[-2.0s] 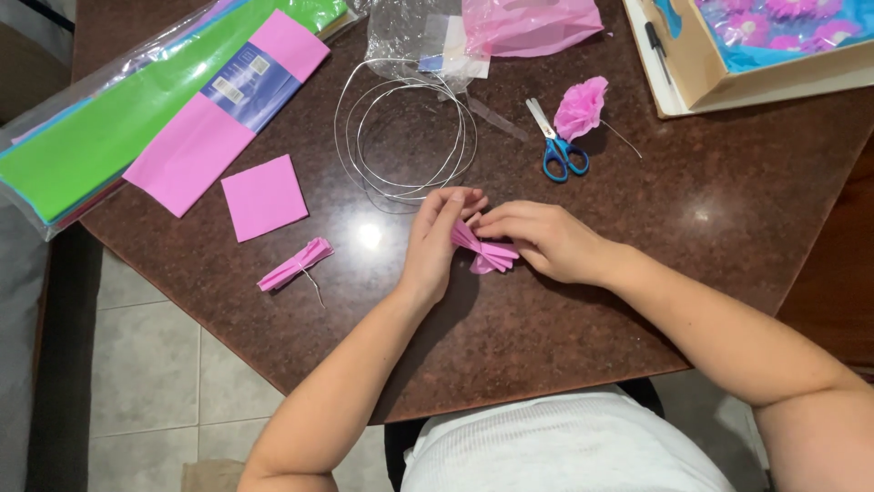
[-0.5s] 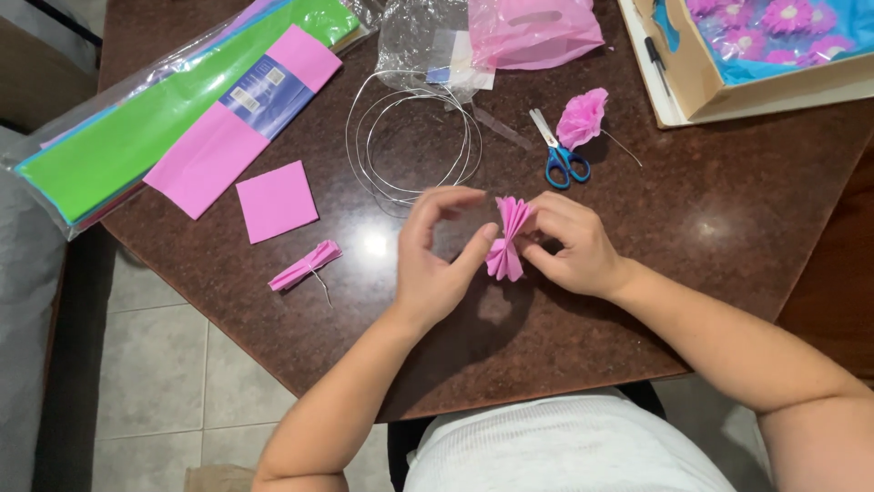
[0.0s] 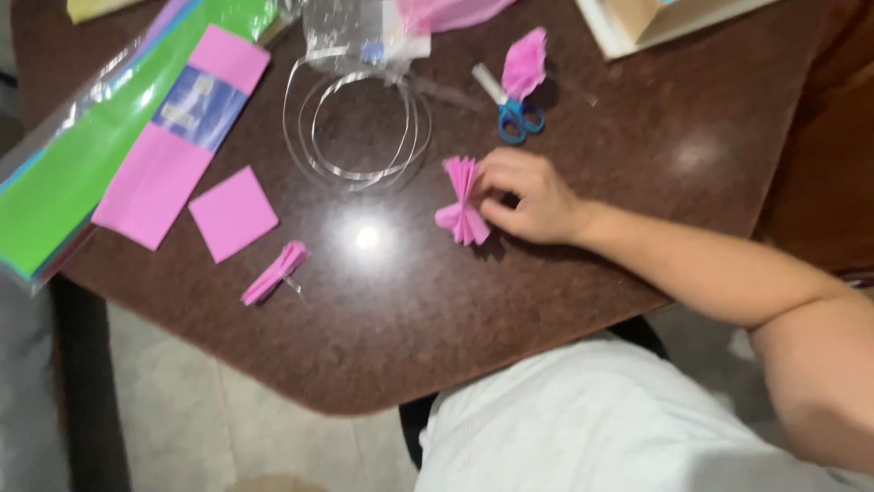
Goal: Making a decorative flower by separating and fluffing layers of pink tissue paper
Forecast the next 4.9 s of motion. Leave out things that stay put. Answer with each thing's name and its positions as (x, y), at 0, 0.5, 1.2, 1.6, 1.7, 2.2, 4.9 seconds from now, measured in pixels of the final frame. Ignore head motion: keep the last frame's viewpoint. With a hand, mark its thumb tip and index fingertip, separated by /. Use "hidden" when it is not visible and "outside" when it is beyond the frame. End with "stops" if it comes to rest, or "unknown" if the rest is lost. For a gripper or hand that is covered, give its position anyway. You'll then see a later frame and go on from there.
pink tissue paper flower with wire stem: (463, 202) (470, 210) (471, 215) (470, 221) (468, 218) (480, 224) (452, 214)
right hand: (472, 193)/(477, 195) (480, 203)/(476, 201) (485, 209)/(481, 210) (487, 224)/(478, 206) (486, 231)/(476, 199) (484, 226)/(490, 213) outside

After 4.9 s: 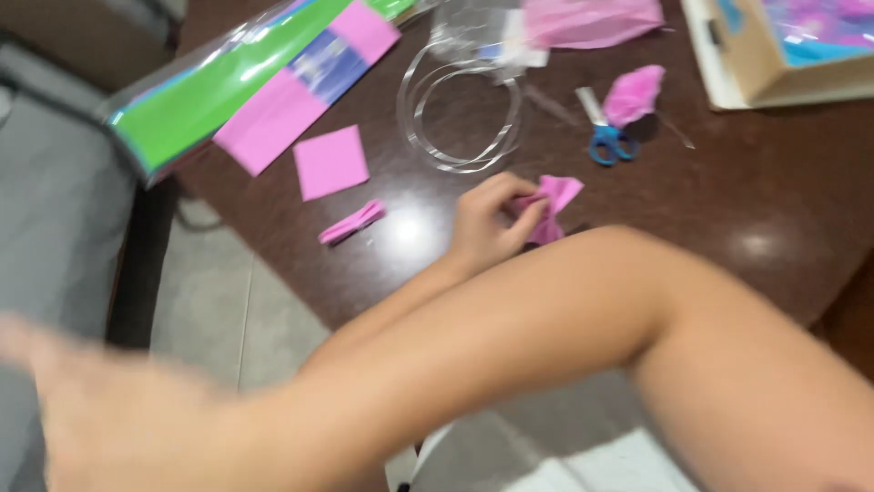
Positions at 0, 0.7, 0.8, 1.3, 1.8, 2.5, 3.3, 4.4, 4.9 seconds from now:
pink tissue paper flower with wire stem: (549, 206) (554, 201) (554, 202) (564, 195) (545, 170) (548, 182) (553, 170) stops
left hand: (544, 202)/(541, 201) (547, 189)/(544, 180) (545, 187)/(543, 177) (556, 198)/(537, 172) (543, 202)/(546, 179) (553, 207)/(556, 187) (553, 206)/(555, 192) (550, 200)/(537, 202) (566, 209)/(541, 190)
right hand: (114, 472)/(130, 469) (557, 201)/(546, 143) (554, 207)/(552, 174) (578, 163)/(578, 155) (563, 192)/(559, 180) (565, 188)/(566, 186) (572, 188)/(580, 189) (559, 191)/(566, 170) (570, 184)/(565, 180)

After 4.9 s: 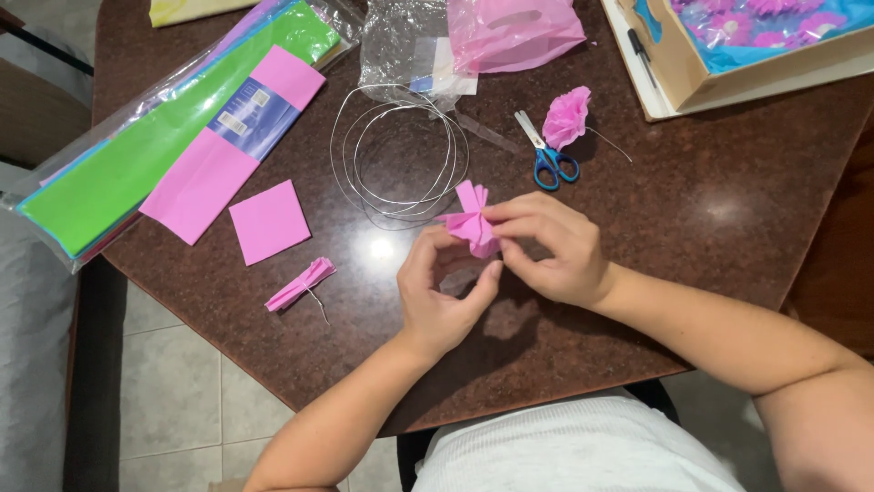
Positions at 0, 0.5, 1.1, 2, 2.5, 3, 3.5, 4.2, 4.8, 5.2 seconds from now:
pink tissue paper flower with wire stem: (474, 223) (474, 223) (478, 225) (483, 225) (495, 232) (493, 233) (474, 224) (488, 241) (487, 249) (489, 240)
left hand: (497, 260)/(469, 243) (475, 251)/(466, 261) (475, 245)/(464, 239) (471, 243)/(466, 226) (508, 267)/(481, 229) (488, 257)/(474, 228) (464, 235)/(458, 218) (483, 249)/(453, 245) (481, 246)/(452, 253) (483, 250)/(456, 258)
right hand: (496, 235)/(489, 234) (488, 247)/(488, 231) (489, 247)/(489, 246) (487, 230)/(494, 219) (504, 210)/(505, 217) (510, 190)/(510, 175) (484, 253)/(482, 247) (483, 248)/(481, 239) (491, 246)/(484, 244) (500, 226)/(502, 227)

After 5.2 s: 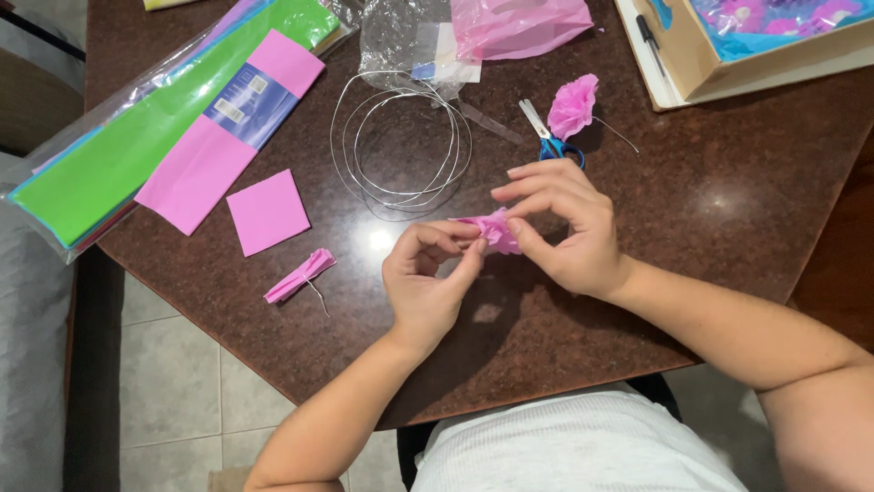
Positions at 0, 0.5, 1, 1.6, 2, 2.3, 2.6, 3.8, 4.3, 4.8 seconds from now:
pink tissue paper flower with wire stem: (494, 232) (484, 213) (488, 209) (480, 207) (485, 206) (486, 206) (487, 207) (494, 220) (492, 214) (494, 209)
left hand: (488, 242)/(460, 250) (480, 239)/(472, 240) (495, 247)/(486, 253) (474, 238)/(461, 241) (493, 248)/(475, 248) (493, 243)/(486, 235) (492, 247)/(482, 242) (490, 246)/(469, 234) (487, 241)/(479, 235) (486, 241)/(477, 238)
right hand: (506, 218)/(508, 218) (507, 236)/(509, 241) (497, 232)/(509, 235) (499, 235)/(502, 233) (499, 230)/(501, 232) (493, 239)/(498, 237) (490, 242)/(497, 238) (503, 239)/(507, 244) (489, 244)/(494, 226) (503, 221)/(506, 211)

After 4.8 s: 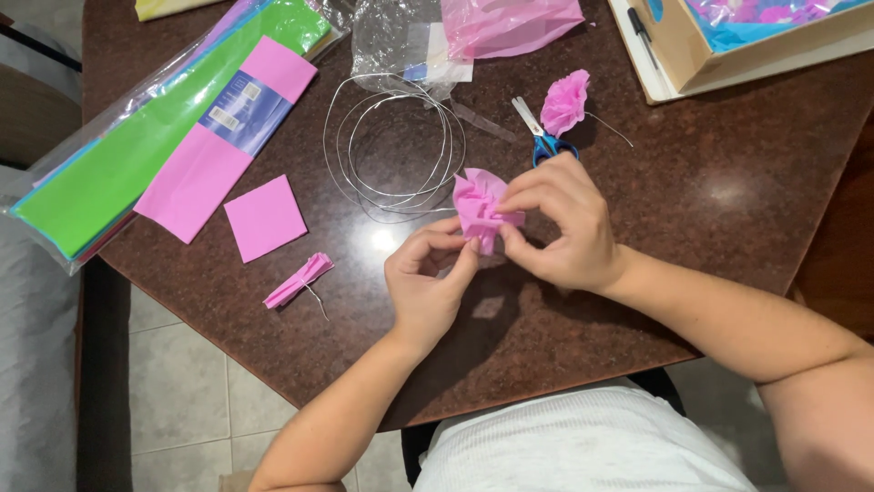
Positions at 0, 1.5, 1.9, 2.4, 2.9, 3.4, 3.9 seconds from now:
pink tissue paper flower with wire stem: (485, 209) (506, 206) (501, 204) (507, 206) (530, 212) (485, 201) (480, 189)
left hand: (479, 241)/(469, 238) (500, 215)/(496, 218) (498, 231)/(491, 239) (502, 240)/(497, 252) (525, 247)/(497, 234) (486, 226)/(479, 234) (493, 225)/(475, 211)
right hand: (493, 221)/(496, 211) (503, 202)/(504, 206) (501, 220)/(506, 204) (514, 226)/(523, 208) (539, 193)/(543, 190) (490, 247)/(488, 233) (502, 231)/(491, 208)

